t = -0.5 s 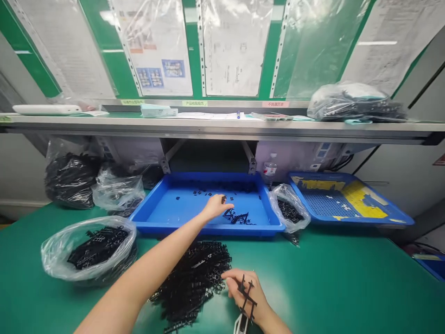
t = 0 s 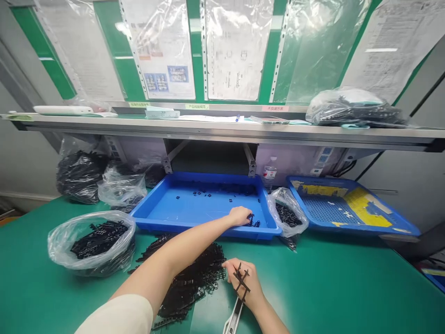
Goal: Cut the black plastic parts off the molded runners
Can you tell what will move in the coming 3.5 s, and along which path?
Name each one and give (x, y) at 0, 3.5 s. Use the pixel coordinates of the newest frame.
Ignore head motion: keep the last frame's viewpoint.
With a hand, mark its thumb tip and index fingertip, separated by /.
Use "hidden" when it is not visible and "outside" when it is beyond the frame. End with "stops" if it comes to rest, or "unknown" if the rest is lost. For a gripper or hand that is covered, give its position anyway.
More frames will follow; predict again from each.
bare black plastic runners: (241, 279) outside
black molded runners with parts: (252, 220) outside
left hand: (252, 222)/(248, 218) (176, 307)/(179, 326)
right hand: (228, 261)/(221, 271) (203, 324)/outside

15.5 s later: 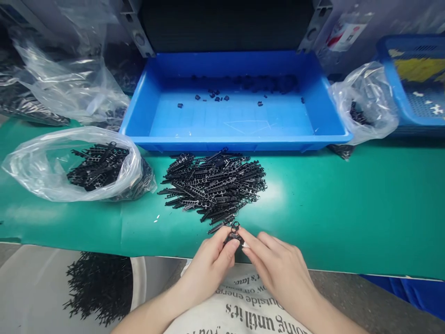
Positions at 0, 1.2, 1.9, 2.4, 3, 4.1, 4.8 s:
white utility knife: (247, 246) (268, 225) (248, 229) (245, 231) (266, 230) (256, 231) (253, 229)
handful of black plastic strips: (233, 234) (227, 223) (228, 220) (225, 221) (215, 177) (224, 225) (227, 225)
left hand: (239, 238)/(235, 249) (234, 223)/(231, 219) (239, 224)/(233, 222) (239, 222)/(232, 222) (215, 178)/(217, 173) (240, 225)/(239, 219) (238, 220)/(235, 219)
right hand: (248, 248)/(236, 228) (249, 210)/(241, 210) (248, 232)/(236, 215) (246, 231)/(235, 216) (255, 226)/(248, 208) (258, 234)/(242, 215) (257, 231)/(243, 214)

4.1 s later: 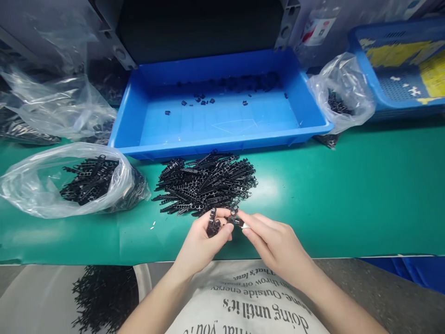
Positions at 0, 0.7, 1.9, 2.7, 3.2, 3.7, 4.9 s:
white utility knife: (246, 226) (243, 225) (258, 219) (244, 226) (252, 233) (262, 241) (245, 231)
handful of black plastic strips: (216, 224) (218, 223) (225, 219) (220, 218) (214, 216) (199, 223) (219, 224)
black perforated plastic strip: hidden hidden (234, 245) (234, 245) (234, 245) (239, 251) (234, 222)
left hand: (230, 222)/(230, 216) (228, 217)/(226, 217) (235, 225)/(235, 221) (233, 220)/(230, 218) (225, 216)/(221, 213) (216, 228)/(211, 232) (232, 225)/(231, 224)
right hand: (247, 229)/(232, 213) (246, 226)/(233, 211) (240, 208)/(237, 212) (245, 228)/(233, 213) (240, 237)/(237, 220) (250, 241)/(242, 237) (246, 233)/(231, 219)

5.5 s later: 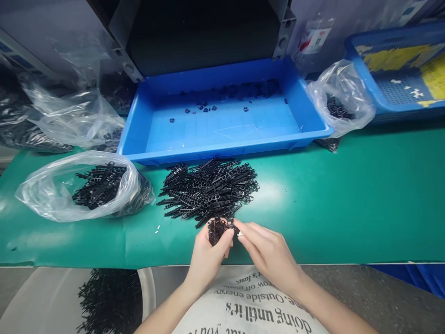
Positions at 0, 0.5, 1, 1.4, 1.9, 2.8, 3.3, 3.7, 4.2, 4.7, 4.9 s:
white utility knife: (241, 235) (234, 191) (266, 227) (246, 227) (241, 230) (245, 226) (256, 228) (245, 230) (242, 230) (247, 219) (241, 205)
handful of black plastic strips: (218, 229) (182, 221) (217, 225) (215, 220) (215, 223) (192, 216) (218, 231) (216, 226) (215, 226) (200, 226) (188, 222)
black perforated plastic strip: hidden (212, 191) (230, 238) (232, 221) (231, 221) hidden hidden hidden hidden hidden hidden
left hand: (232, 228)/(227, 237) (196, 217)/(192, 221) (234, 229)/(235, 225) (231, 223)/(228, 216) (229, 224)/(226, 222) (193, 212)/(195, 209) (235, 236)/(234, 234) (233, 226)/(228, 228) (231, 225)/(226, 232) (215, 220)/(215, 223) (202, 218)/(202, 215)
right hand: (243, 236)/(229, 222) (229, 193)/(225, 189) (253, 216)/(241, 221) (249, 228)/(232, 214) (245, 230)/(230, 217) (235, 224)/(228, 214) (236, 220)/(233, 227) (248, 230)/(233, 217) (245, 231)/(231, 218) (237, 219)/(233, 203) (233, 205)/(228, 196)

